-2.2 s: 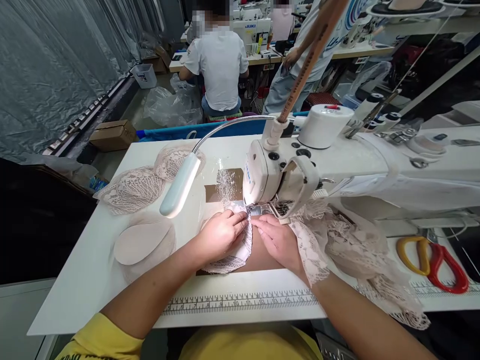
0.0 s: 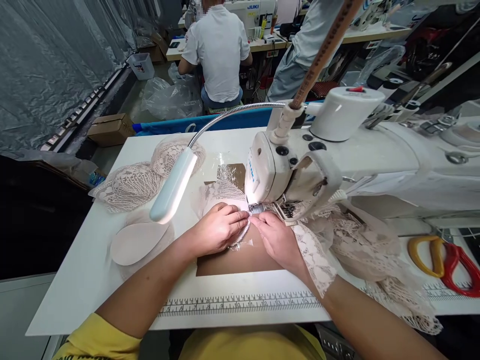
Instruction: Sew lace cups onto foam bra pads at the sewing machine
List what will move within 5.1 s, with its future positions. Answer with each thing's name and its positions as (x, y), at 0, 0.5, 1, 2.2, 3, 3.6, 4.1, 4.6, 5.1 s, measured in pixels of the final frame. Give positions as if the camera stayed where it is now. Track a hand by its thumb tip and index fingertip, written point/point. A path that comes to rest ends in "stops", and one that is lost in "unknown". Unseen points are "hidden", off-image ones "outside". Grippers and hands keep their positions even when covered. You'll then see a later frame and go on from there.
foam bra pad with pale pink lace cup: (223, 214) (224, 213) (223, 212) (219, 208) (217, 203) (212, 197) (203, 195) stops
foam bra pad with pale pink lace cup: (141, 245) (141, 245) (141, 245) (141, 245) (141, 245) (141, 245) (141, 245) (148, 250) (200, 242)
left hand: (241, 232)/(252, 224) (246, 231)/(249, 224) (245, 230)/(249, 224) (247, 233)/(245, 232) (245, 224)/(250, 217) (231, 207)/(233, 197) (181, 209)/(173, 195) (137, 245)/(135, 234) (195, 255)/(197, 255)
right hand: (260, 226)/(245, 216) (262, 228)/(248, 223) (263, 228)/(248, 227) (258, 227)/(249, 229) (261, 226)/(248, 215) (260, 230)/(248, 225) (266, 241)/(256, 235) (304, 216)/(287, 208) (290, 241)/(276, 229)

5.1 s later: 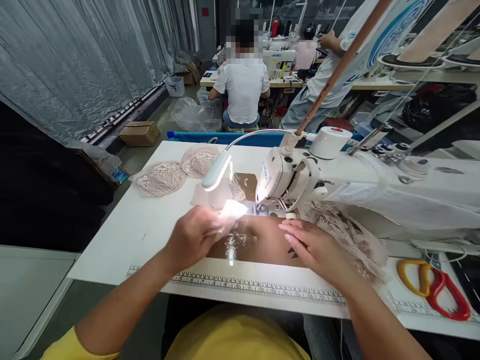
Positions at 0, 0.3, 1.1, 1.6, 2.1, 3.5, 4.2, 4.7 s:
foam bra pad with pale pink lace cup: (220, 220) (253, 266) (250, 252) (244, 243) (239, 232) (237, 226) (236, 223) (237, 221)
small dark thread snips: (295, 250) (297, 250) (312, 239) stops
left hand: (216, 228)/(217, 228) (246, 250)/(253, 236) (257, 234)/(257, 230) (254, 232)/(258, 215) (246, 224)/(256, 217) (249, 227)/(260, 221) (234, 214)/(230, 215) (242, 224)/(240, 221)
right hand: (290, 236)/(279, 227) (292, 241)/(279, 234) (266, 233)/(259, 232) (264, 230)/(259, 218) (272, 224)/(264, 218) (270, 224)/(261, 218) (255, 239)/(251, 236) (260, 233)/(255, 228)

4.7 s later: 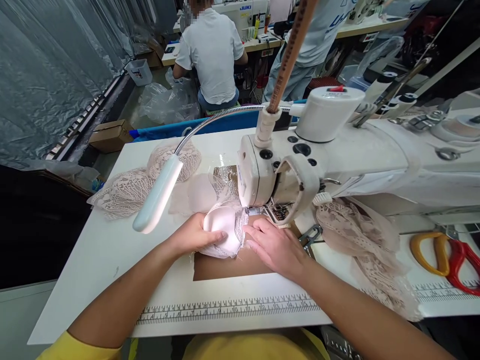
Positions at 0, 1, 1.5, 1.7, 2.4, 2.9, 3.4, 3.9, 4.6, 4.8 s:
foam bra pad with pale pink lace cup: (223, 229) (226, 229) (225, 224) (224, 223) (224, 220) stops
left hand: (228, 236)/(226, 229) (230, 230)/(227, 231) (226, 226)/(222, 229) (222, 230)/(212, 239) (241, 233)/(250, 223) (241, 225)/(248, 219) (239, 223)/(247, 215) (239, 235)/(243, 227) (227, 224)/(218, 235) (228, 228)/(218, 238)
right hand: (251, 239)/(246, 232) (265, 228)/(251, 219) (264, 229)/(251, 221) (260, 232)/(245, 222) (260, 226)/(250, 220) (260, 225)/(250, 222) (263, 226)/(250, 222) (262, 232)/(246, 225) (260, 240)/(242, 239) (259, 237)/(241, 229)

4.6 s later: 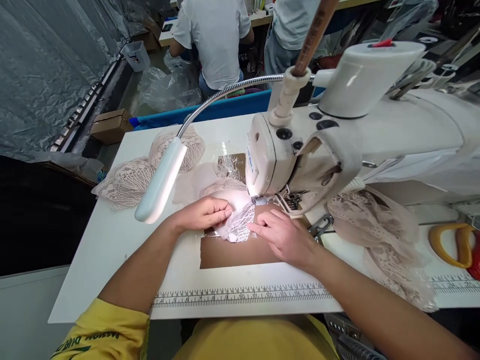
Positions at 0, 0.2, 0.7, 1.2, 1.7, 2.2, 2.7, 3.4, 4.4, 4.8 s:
left hand: (233, 214)/(224, 225) (234, 219)/(224, 228) (234, 240)/(238, 238) (233, 241)/(241, 245) (238, 224)/(240, 227) (244, 225)/(254, 216) (247, 221)/(254, 212) (244, 219)/(250, 213) (241, 225)/(252, 223) (248, 228)/(245, 224)
right hand: (268, 230)/(249, 229) (266, 227)/(247, 220) (267, 230)/(248, 228) (269, 232)/(248, 228) (270, 224)/(253, 220) (272, 222)/(253, 213) (274, 221)/(254, 213) (275, 225)/(255, 219) (275, 227)/(258, 224) (273, 230)/(258, 230)

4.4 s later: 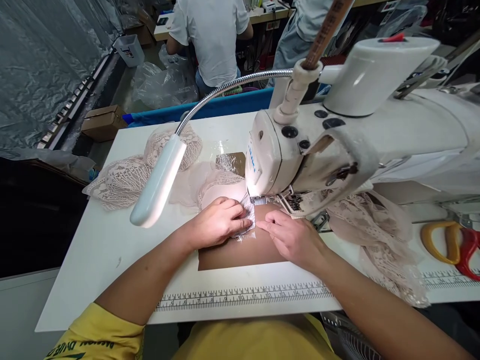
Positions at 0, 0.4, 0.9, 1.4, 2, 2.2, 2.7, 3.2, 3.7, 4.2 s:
foam bra pad with pale pink lace cup: (227, 202) (226, 202) (225, 201) (226, 201) (226, 201) (225, 201) (225, 201) (223, 194) (219, 191) (224, 212)
left hand: (240, 225)/(251, 223) (247, 228)/(244, 223) (243, 220)/(240, 225) (242, 229)/(253, 225) (244, 231)/(254, 226) (247, 224)/(255, 213) (247, 221)/(253, 208) (239, 214)/(252, 206) (236, 208)/(249, 200) (246, 229)/(238, 218)
right hand: (275, 227)/(257, 224) (272, 230)/(257, 230) (271, 230)/(254, 225) (271, 233)/(256, 232) (273, 232)/(255, 226) (274, 232)/(257, 229) (273, 229)/(259, 230) (272, 217)/(253, 207) stops

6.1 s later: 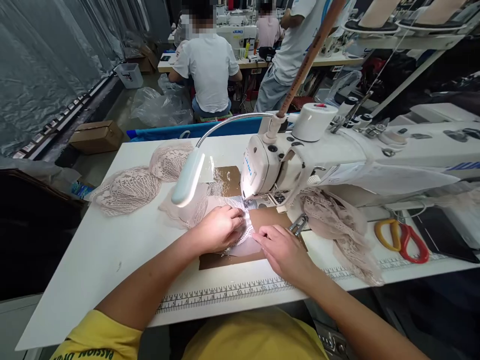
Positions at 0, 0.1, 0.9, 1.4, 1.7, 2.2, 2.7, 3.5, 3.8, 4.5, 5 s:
foam bra pad with pale pink lace cup: (229, 226) (228, 226) (226, 216) (221, 202) (219, 199) (214, 199) (232, 244) (227, 254) (228, 256) (231, 260) (239, 260)
small dark thread snips: (298, 225) (298, 225) (298, 225) (298, 225) (298, 225) (291, 233) (280, 214) (251, 223) (253, 227) (247, 228) (256, 224)
left hand: (241, 232)/(245, 224) (241, 231)/(248, 221) (237, 223)/(247, 213) (233, 212)/(242, 205) (229, 208)/(237, 199) (226, 207)/(229, 207) (232, 238)/(238, 223) (234, 226)/(235, 226) (236, 229)/(241, 226) (242, 234)/(241, 239) (229, 238)/(235, 231)
right hand: (266, 244)/(252, 238) (266, 244)/(253, 239) (260, 234)/(249, 230) (256, 222)/(244, 215) (257, 222)/(243, 213) (308, 230)/(288, 223) (298, 225)/(280, 213) (252, 226)/(239, 214) (246, 231)/(236, 220) (242, 229)/(238, 229) (245, 230)/(246, 232)

